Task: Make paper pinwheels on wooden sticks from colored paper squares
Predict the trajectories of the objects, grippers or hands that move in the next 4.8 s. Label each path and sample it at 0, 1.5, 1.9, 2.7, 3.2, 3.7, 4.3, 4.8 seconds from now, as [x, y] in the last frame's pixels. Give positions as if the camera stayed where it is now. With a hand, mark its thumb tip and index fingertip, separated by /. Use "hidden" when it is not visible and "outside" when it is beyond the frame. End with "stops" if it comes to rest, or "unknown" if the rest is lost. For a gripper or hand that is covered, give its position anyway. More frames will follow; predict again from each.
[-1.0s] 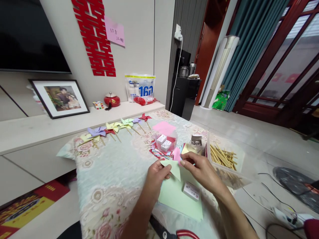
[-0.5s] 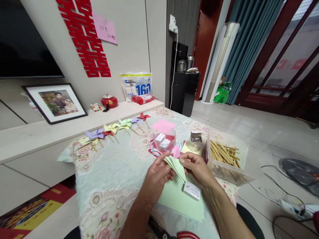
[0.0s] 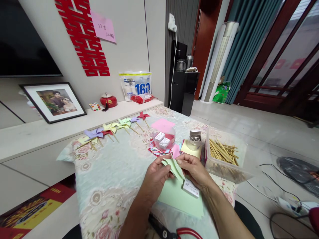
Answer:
light green paper square with diagonal cuts: [174, 168] [177, 168] [175, 168] [175, 173] [179, 162] [176, 170] [178, 162] [173, 162]
left hand: [173, 165]/[171, 158] [170, 165]/[173, 162] [168, 162]/[171, 161] [162, 157]/[169, 159] [181, 171]/[178, 160] [177, 169]/[179, 166] [173, 162]/[176, 159] [177, 163]/[174, 155]
right hand: [177, 160]/[176, 164] [177, 162]/[171, 160] [176, 167]/[173, 164] [176, 175]/[173, 165] [180, 161]/[180, 152] [182, 161]/[179, 151] [182, 158]/[184, 147] [177, 162]/[179, 152]

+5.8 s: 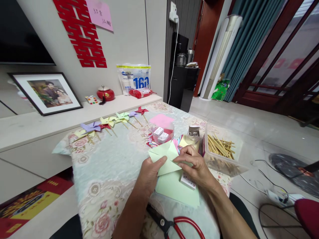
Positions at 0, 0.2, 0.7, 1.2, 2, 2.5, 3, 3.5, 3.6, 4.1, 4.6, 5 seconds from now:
light green paper square with diagonal cuts: [166, 158] [166, 159] [168, 160] [168, 161] [169, 160] [170, 160] [170, 160] [171, 166] [172, 167] [171, 163] [171, 164] [177, 154]
left hand: [169, 157]/[168, 151] [170, 158]/[168, 152] [174, 160]/[172, 155] [174, 163]/[172, 155] [173, 162]/[174, 159] [174, 164]/[175, 161] [173, 163]/[174, 162] [172, 168]/[174, 165] [173, 169]/[175, 167] [172, 165]/[172, 168] [172, 167]/[173, 168] [169, 156]/[172, 148]
right hand: [178, 163]/[172, 161] [177, 165]/[173, 165] [174, 168]/[173, 170] [173, 164]/[174, 167] [174, 164]/[176, 167] [175, 164]/[177, 167] [174, 164]/[176, 168] [184, 157]/[186, 135] [182, 160]/[182, 136] [178, 164]/[169, 141] [180, 167]/[167, 145] [179, 156]/[180, 136]

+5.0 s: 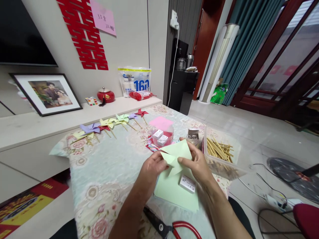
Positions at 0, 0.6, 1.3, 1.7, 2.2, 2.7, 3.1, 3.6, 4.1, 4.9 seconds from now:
light green paper square with diagonal cuts: [176, 157] [171, 159] [171, 162] [168, 162] stops
left hand: [169, 159]/[172, 151] [175, 162]/[173, 154] [173, 164]/[173, 157] [171, 162]/[171, 156] [167, 160]/[167, 154] [168, 161]/[168, 156] [168, 164]/[168, 159] [169, 163]/[168, 162] stops
right hand: [179, 159]/[180, 139] [173, 161]/[173, 147] [173, 162]/[174, 144] [177, 156]/[180, 141] [175, 164]/[171, 165] [173, 168]/[167, 167] [172, 170]/[168, 172] [172, 167]/[173, 172] stops

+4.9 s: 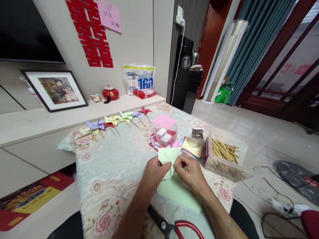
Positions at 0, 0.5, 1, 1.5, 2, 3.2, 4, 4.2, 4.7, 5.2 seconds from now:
light green paper square with diagonal cuts: [169, 160] [170, 160] [173, 167] [177, 178] [177, 179] [173, 159] [166, 163] [168, 163] [170, 168] [171, 168]
left hand: [173, 164]/[173, 163] [173, 164]/[172, 165] [175, 171]/[178, 168] [178, 186]/[179, 184] [177, 187]/[179, 186] [174, 163]/[176, 155] [168, 162]/[170, 157] [170, 163]/[171, 158] [172, 166]/[173, 163] [173, 166]/[174, 162]
right hand: [177, 165]/[177, 170] [176, 164]/[177, 169] [189, 155]/[190, 140] [182, 183]/[173, 150] [183, 184]/[170, 154] [174, 160]/[183, 139] [183, 158]/[184, 148] [185, 159]/[185, 159] [172, 158]/[176, 163] [172, 158]/[176, 163]

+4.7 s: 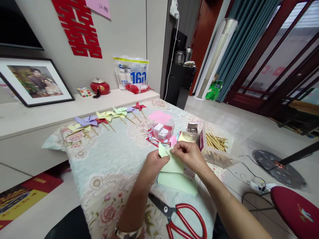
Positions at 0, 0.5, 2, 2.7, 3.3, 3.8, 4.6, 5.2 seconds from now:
right hand: [172, 150]/[175, 154] [172, 150]/[175, 154] [171, 152]/[175, 156] [178, 165]/[172, 163] [177, 168]/[170, 168] [174, 169]/[172, 173] [175, 163]/[174, 167] [176, 162]/[177, 163]

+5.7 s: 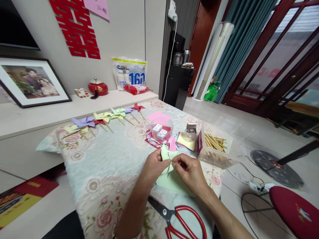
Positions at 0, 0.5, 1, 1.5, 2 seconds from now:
left hand: [174, 162]/[173, 154] [175, 162]/[173, 154] [175, 163]/[174, 155] [175, 164]/[174, 154] [177, 169]/[176, 157]
right hand: [175, 163]/[173, 166] [175, 163]/[173, 166] [175, 163]/[173, 166] [176, 164]/[173, 167] [181, 157]/[180, 138]

